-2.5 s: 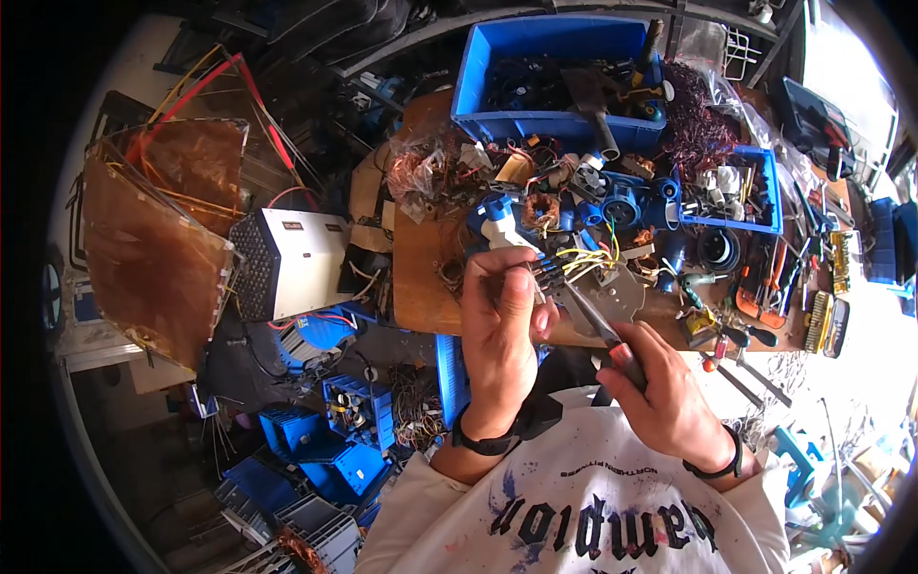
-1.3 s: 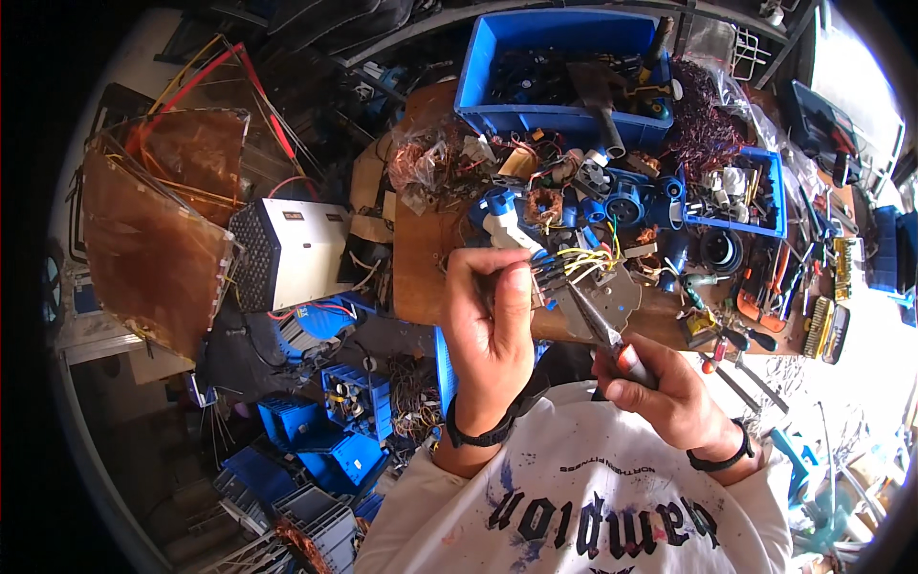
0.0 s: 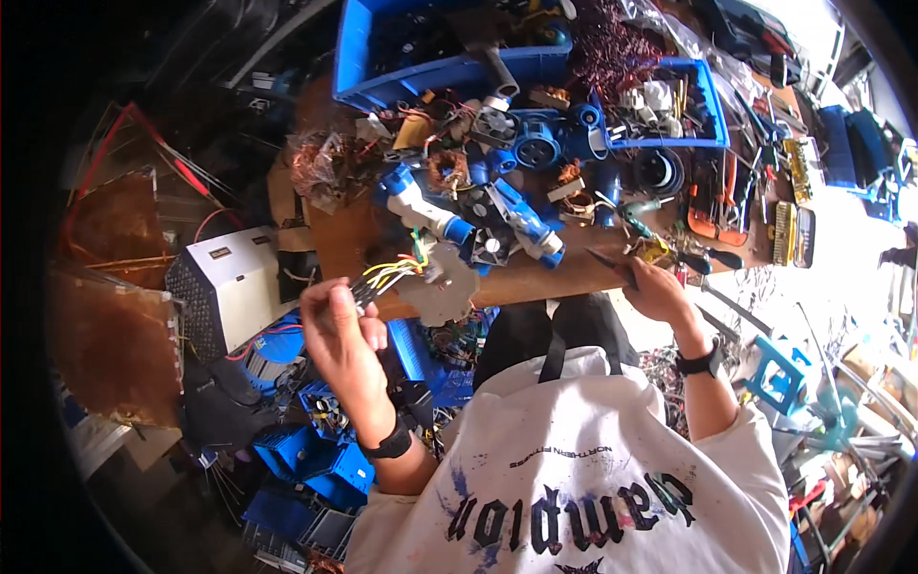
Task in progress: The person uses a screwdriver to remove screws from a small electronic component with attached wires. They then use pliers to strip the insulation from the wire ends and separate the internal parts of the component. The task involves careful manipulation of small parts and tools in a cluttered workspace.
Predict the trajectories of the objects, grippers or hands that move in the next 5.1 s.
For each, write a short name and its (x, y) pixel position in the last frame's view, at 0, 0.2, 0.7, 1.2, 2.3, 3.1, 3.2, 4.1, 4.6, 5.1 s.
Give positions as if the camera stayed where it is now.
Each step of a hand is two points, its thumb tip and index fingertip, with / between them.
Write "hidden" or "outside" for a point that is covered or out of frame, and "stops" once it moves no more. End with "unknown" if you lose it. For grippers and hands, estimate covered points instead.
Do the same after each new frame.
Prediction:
small electronic component with wires and round metal plate: (390, 276) (403, 280) (434, 293) (443, 266) (462, 284) (384, 279) (364, 281) (451, 260) (458, 300) (424, 290)
needle-nose pliers with red and grey handles: (620, 268) (606, 276) (591, 240) hidden (597, 247) (597, 247) (597, 247) hidden hidden hidden
large orange-handled cutting pliers: (729, 175) (729, 175) (729, 175) (729, 175) (728, 178) (735, 183) (706, 178) (436, 220) (421, 240) (398, 251)
left hand: (331, 291)/(347, 287) (369, 292)/(357, 287) (405, 301)/(383, 294) (418, 274)/(397, 267) (420, 289)/(413, 289) (323, 315)/(349, 289) (311, 322)/(333, 291) (494, 285)/(472, 257) (487, 322)/(477, 299) (444, 320)/(434, 303)
right hand: (626, 288)/(629, 274) (611, 289)/(614, 275) (589, 255)/(586, 240) (625, 200)/(628, 190) (724, 192)/(720, 180) (745, 196)/(742, 193) (713, 199)/(706, 189) (451, 239)/(461, 248) (449, 259)/(472, 269) (471, 314)/(452, 270)

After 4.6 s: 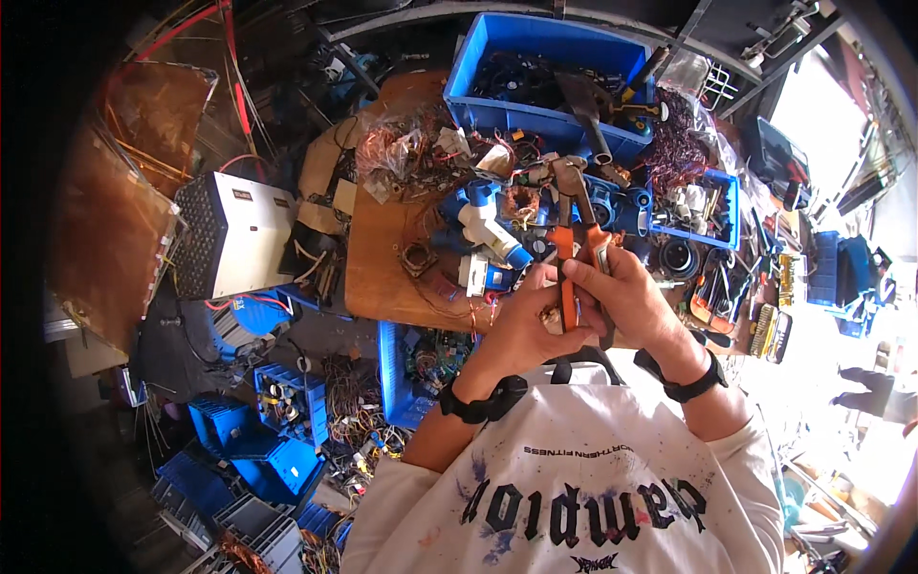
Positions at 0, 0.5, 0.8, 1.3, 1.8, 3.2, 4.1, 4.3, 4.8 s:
small electronic component with wires and round metal plate: (552, 304) (537, 286) (528, 289) (524, 263) (523, 263) (538, 255) stops
large orange-handled cutting pliers: (579, 241) (601, 237) (601, 259) (620, 279) (583, 302) (589, 306) (571, 295) (568, 296) (565, 289)
left hand: (574, 327)/(567, 308) (549, 314)/(538, 300) (552, 312)/(548, 292) (528, 292)/(502, 244) (532, 285)/(501, 247) (543, 288)/(531, 260) (545, 280)/(528, 262) (544, 283)/(528, 269) (538, 279)/(524, 268)
right hand: (580, 265)/(587, 279) (636, 294)/(608, 267) (635, 347)/(587, 236) (633, 363)/(616, 253) (597, 368)/(566, 289) (601, 358)/(587, 279) (565, 318)/(570, 291) (563, 320)/(566, 293) (560, 311)/(564, 279)

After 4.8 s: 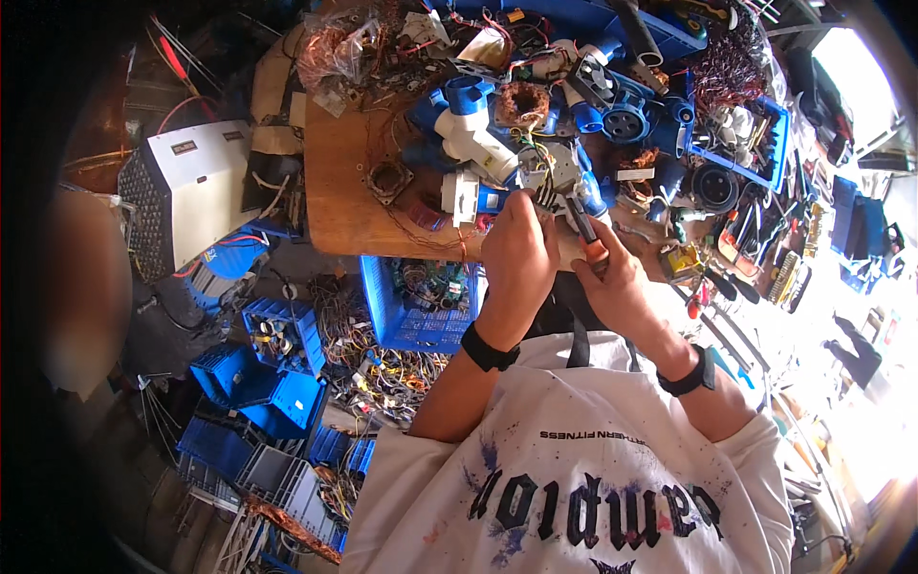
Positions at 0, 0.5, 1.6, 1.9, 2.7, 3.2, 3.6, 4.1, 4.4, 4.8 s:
small electronic component with wires and round metal plate: (546, 181) (548, 188) (549, 190) (547, 200) (545, 210) (538, 192) stops
large orange-handled cutting pliers: (592, 248) (590, 245) (596, 257) (592, 262) (588, 229) (596, 214) (603, 226) (595, 248) (582, 256) (581, 258)
left hand: (549, 219)/(531, 205) (563, 223)/(542, 196) (572, 238)/(560, 223) (562, 240)/(555, 229) (563, 241)/(562, 241) (551, 222)/(549, 225) (554, 222)/(558, 225) (541, 223)/(536, 220) stops
right hand: (579, 264)/(585, 219) (576, 258)/(580, 218) (588, 288)/(591, 246) (580, 282)/(582, 258) (574, 235)/(571, 235) (610, 235)/(591, 213) (623, 280)/(587, 215) (605, 290)/(588, 224) (591, 294)/(573, 234) (587, 294)/(570, 236)

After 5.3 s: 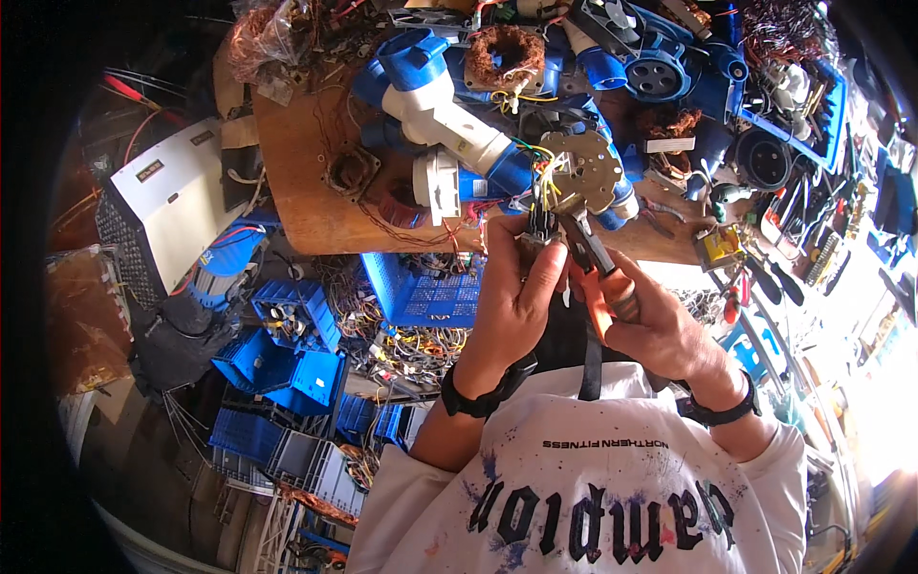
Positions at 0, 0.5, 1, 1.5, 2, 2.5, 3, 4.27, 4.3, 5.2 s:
large orange-handled cutting pliers: (605, 281) (609, 282) (610, 277) (620, 261) (612, 276) (619, 278) (619, 275) (631, 214) (623, 215) (641, 237)
left hand: (550, 244)/(541, 217) (552, 244)/(542, 224) (555, 242)/(543, 224) (556, 240)/(550, 230) (561, 240)/(544, 226) (561, 243)/(545, 230) (558, 240)/(552, 230) (567, 216)/(568, 212) (565, 216)/(566, 212) (540, 217)/(549, 211)
right hand: (610, 336)/(587, 251) (610, 331)/(589, 254) (594, 304)/(595, 252) (601, 286)/(604, 228) (617, 326)/(604, 236) (621, 319)/(613, 229) (620, 311)/(611, 264) (614, 231)/(601, 213) (609, 233)/(599, 217) (653, 338)/(618, 225)

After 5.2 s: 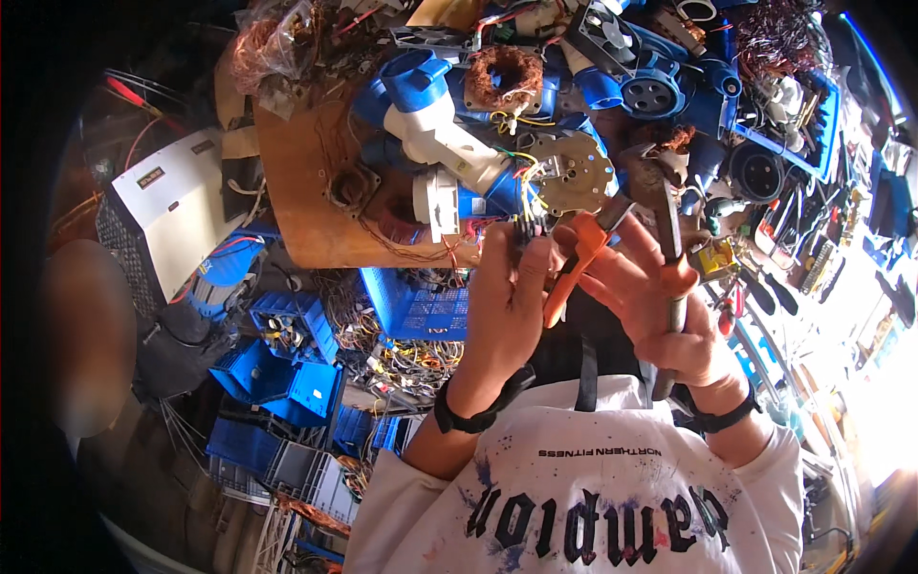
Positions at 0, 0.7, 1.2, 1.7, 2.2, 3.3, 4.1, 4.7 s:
large orange-handled cutting pliers: (634, 255) (586, 288) (592, 285) (604, 286) (605, 284) (610, 279) (618, 268) (631, 280)
left hand: (536, 238)/(544, 231) (541, 259)/(517, 239) (547, 264)/(528, 243) (553, 263)/(535, 247) (554, 261)/(529, 239) (564, 260)/(544, 234) stops
right hand: (646, 353)/(612, 243) (602, 352)/(575, 257) (612, 347)/(587, 260) (624, 342)/(596, 255) (624, 336)/(597, 254) (596, 293)/(598, 246) (608, 291)/(608, 247) (617, 305)/(616, 291)

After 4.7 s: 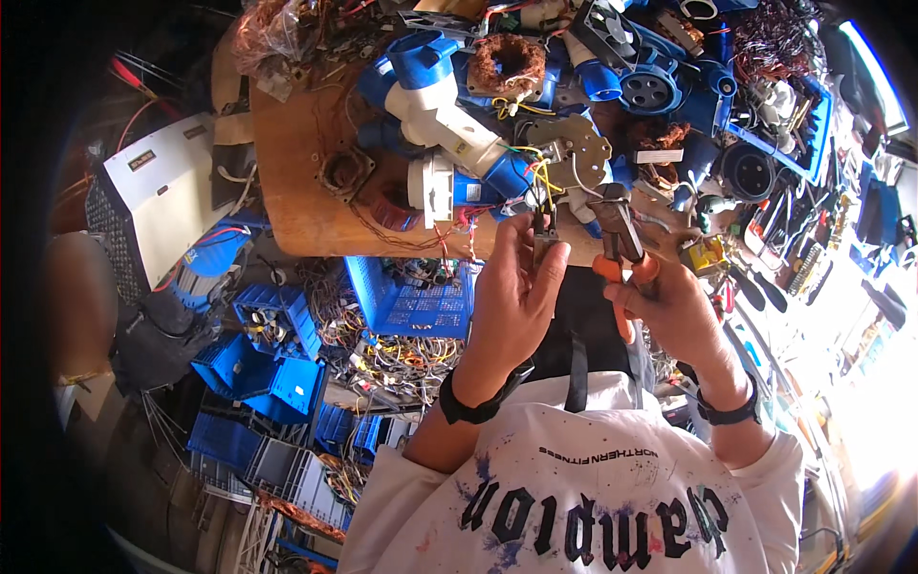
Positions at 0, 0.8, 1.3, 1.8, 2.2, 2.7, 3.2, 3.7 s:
small electronic component with wires and round metal plate: (549, 185) (545, 179) (532, 171) (525, 174) (529, 179) stops
large orange-handled cutting pliers: (627, 267) (609, 216) (619, 222) (635, 216) (609, 262) (597, 266) stops
left hand: (558, 246)/(546, 222) (575, 229)/(547, 213) (555, 231)/(557, 214) (525, 232)/(526, 204) (540, 251)/(520, 217) (540, 251)/(525, 223) stops
right hand: (614, 292)/(612, 278) (604, 228)/(601, 240) (642, 298)/(587, 207) (641, 308)/(597, 175) (626, 325)/(596, 232) (601, 317)/(584, 229) stops

